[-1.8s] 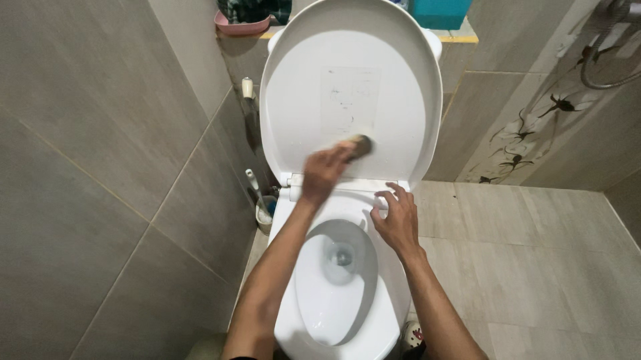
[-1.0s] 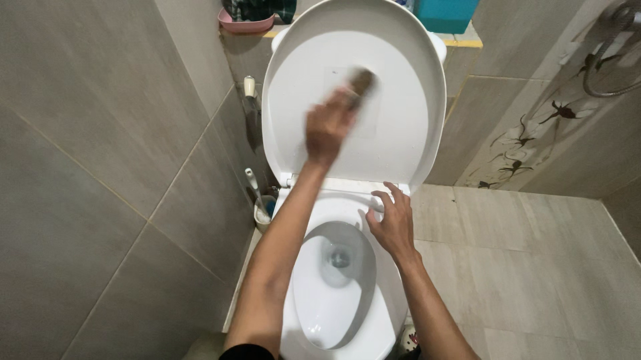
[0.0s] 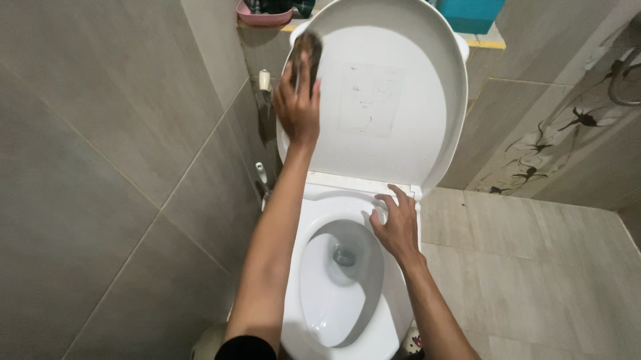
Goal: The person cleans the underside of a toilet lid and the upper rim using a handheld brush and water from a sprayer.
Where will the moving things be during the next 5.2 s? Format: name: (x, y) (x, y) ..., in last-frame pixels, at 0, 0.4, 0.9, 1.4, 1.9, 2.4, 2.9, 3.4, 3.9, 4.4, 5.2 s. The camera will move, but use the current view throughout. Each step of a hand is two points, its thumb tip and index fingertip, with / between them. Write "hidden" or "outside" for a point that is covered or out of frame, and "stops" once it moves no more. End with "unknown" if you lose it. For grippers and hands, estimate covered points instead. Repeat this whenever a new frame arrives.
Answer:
wooden handheld scrub brush: (306, 62) (330, 137) (354, 83) (287, 117) (385, 125) (292, 108) (415, 128) (305, 113) (430, 64) (370, 157) (418, 141)
left hand: (320, 82)/(303, 59) (331, 151)/(329, 131) (358, 105)/(350, 82) (305, 128)/(279, 112) (374, 143)/(373, 116) (310, 119)/(280, 105) (404, 146)/(407, 118) (321, 125)/(292, 110) (421, 88)/(419, 58) (362, 168)/(365, 147) (406, 151)/(426, 137)
right hand: (374, 214)/(377, 199) (370, 215)/(373, 201) (371, 215)/(374, 202) (374, 214)/(375, 204) (373, 214)/(375, 199) (373, 213)/(379, 193) (380, 214)/(381, 208) (389, 215)/(386, 197) (406, 211)/(401, 195) (408, 214)/(402, 198) (411, 214)/(407, 201)

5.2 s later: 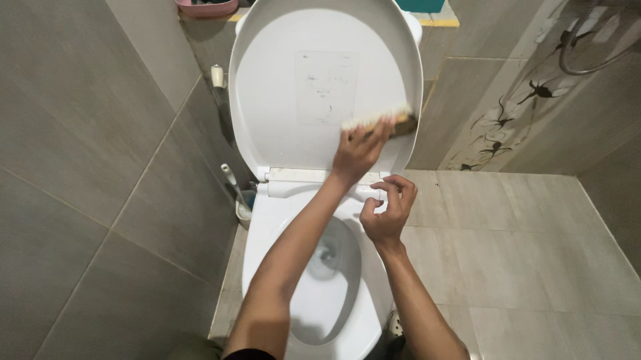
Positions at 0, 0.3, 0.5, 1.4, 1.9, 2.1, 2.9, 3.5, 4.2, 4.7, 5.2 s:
wooden handheld scrub brush: (383, 125) (361, 164) (381, 119) (356, 140) (380, 132) (358, 166) (342, 151) (317, 56) (271, 110) (323, 151) (347, 155)
left hand: (372, 137)/(389, 120) (361, 175)/(381, 169) (367, 129)/(386, 112) (351, 146)/(367, 134) (369, 143)/(388, 128) (356, 178)/(371, 165) (333, 163)/(350, 148) (317, 85)/(306, 55) (286, 124)/(257, 104) (319, 162)/(312, 138) (335, 163)/(335, 144)
right hand: (381, 201)/(375, 188) (378, 201)/(371, 188) (377, 201)/(369, 189) (375, 203)/(367, 193) (364, 217)/(356, 210) (362, 211)/(352, 205) (350, 208)/(345, 201) (345, 207)/(340, 200) stops

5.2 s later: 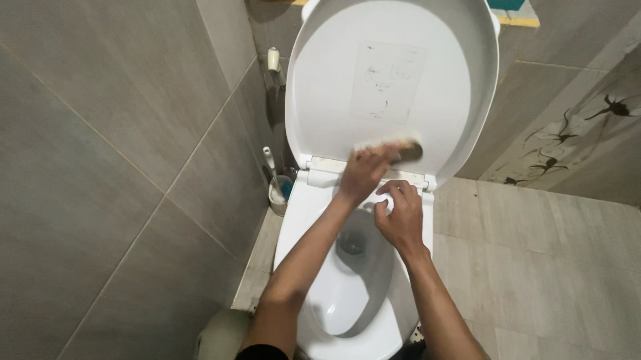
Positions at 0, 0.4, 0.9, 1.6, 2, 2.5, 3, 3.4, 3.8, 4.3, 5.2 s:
wooden handheld scrub brush: (393, 152) (301, 122) (389, 135) (401, 136) (324, 120) (419, 108) (310, 100) (427, 112) (319, 81) (459, 75) (307, 106)
left hand: (378, 159)/(382, 140) (317, 130)/(289, 115) (381, 150)/(378, 124) (394, 149)/(386, 125) (337, 131)/(312, 117) (413, 126)/(404, 101) (332, 110)/(303, 98) (419, 133)/(417, 108) (341, 97)/(313, 82) (441, 99)/(440, 66) (319, 121)/(294, 101)
right hand: (384, 202)/(380, 194) (389, 202)/(385, 195) (386, 201)/(382, 193) (386, 197)/(384, 188) (392, 199)/(390, 188) (402, 197)/(399, 188) (397, 200)/(392, 189) (407, 199)/(404, 183) (408, 200)/(404, 187) (410, 200)/(409, 188) (403, 202)/(401, 189)

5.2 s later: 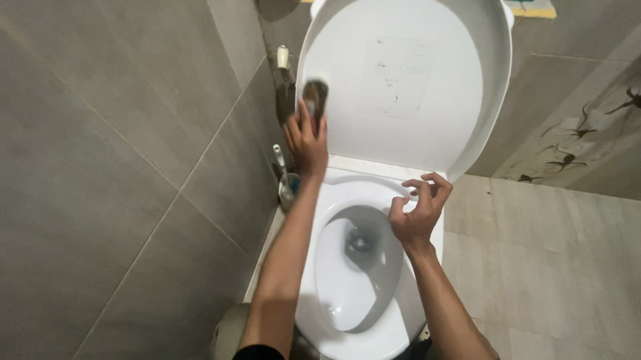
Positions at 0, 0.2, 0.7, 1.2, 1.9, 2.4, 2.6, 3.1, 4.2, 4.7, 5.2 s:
wooden handheld scrub brush: (314, 105) (327, 129) (327, 118) (336, 133) (318, 102) (310, 138) (309, 133) (362, 148) (362, 132) (392, 159) (413, 102)
left hand: (325, 120)/(301, 100) (341, 140)/(318, 120) (341, 132)/(318, 111) (341, 147)/(330, 123) (325, 122)/(311, 97) (329, 143)/(296, 133) (326, 140)/(292, 129) (365, 161)/(351, 135) (356, 147)/(357, 127) (385, 171)/(399, 155) (404, 127)/(408, 100)
right hand: (409, 200)/(407, 187) (409, 199)/(407, 186) (407, 199)/(406, 185) (389, 199)/(388, 187) (391, 201)/(391, 190) (385, 202)/(384, 190) (386, 202)/(385, 191) (387, 201)/(386, 189) (409, 203)/(409, 192) (403, 217)/(403, 213) (405, 215)/(405, 213)

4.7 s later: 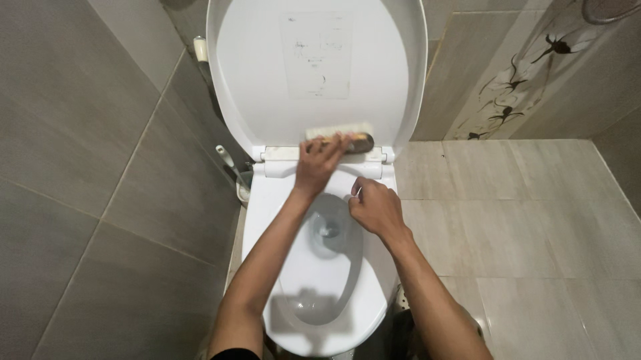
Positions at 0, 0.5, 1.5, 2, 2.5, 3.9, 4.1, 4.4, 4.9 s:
wooden handheld scrub brush: (340, 141) (348, 79) (389, 26) (373, 143) hidden (397, 8) (399, 4) (407, 67) (398, 125)
left hand: (336, 154)/(346, 136) (345, 106)/(342, 78) (381, 56)/(370, 19) (364, 148)/(385, 132) outside outside outside (420, 87)/(390, 59) (410, 138)/(387, 109)
right hand: (356, 199)/(357, 195) (358, 197)/(359, 194) (370, 197)/(370, 194) (368, 199)/(368, 194) (371, 197)/(371, 194) (413, 185)/(406, 177) (415, 186)/(408, 178) (415, 189)/(409, 179) (376, 201)/(372, 196)

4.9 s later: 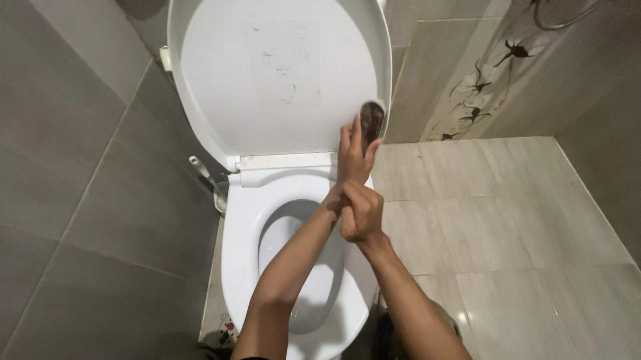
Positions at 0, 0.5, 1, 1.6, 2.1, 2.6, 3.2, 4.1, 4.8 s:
wooden handheld scrub brush: (370, 127) (371, 104) (371, 115) (363, 27) (362, 135) (325, 140) (315, 152) (282, 187) (295, 143)
left hand: (381, 140)/(357, 112) (383, 119)/(356, 90) (385, 126)/(358, 101) (371, 26)/(339, 11) (365, 151)/(356, 118) (322, 149)/(338, 132) (312, 164)/(326, 154) (282, 199)/(277, 167) (243, 179)/(211, 162)
right hand: (351, 204)/(346, 199) (353, 209)/(344, 200) (351, 208)/(344, 197) (368, 201)/(363, 189) (350, 212)/(341, 199) (347, 214)/(339, 200) (346, 215)/(337, 202) (307, 206)/(298, 171) (304, 164)/(314, 141)

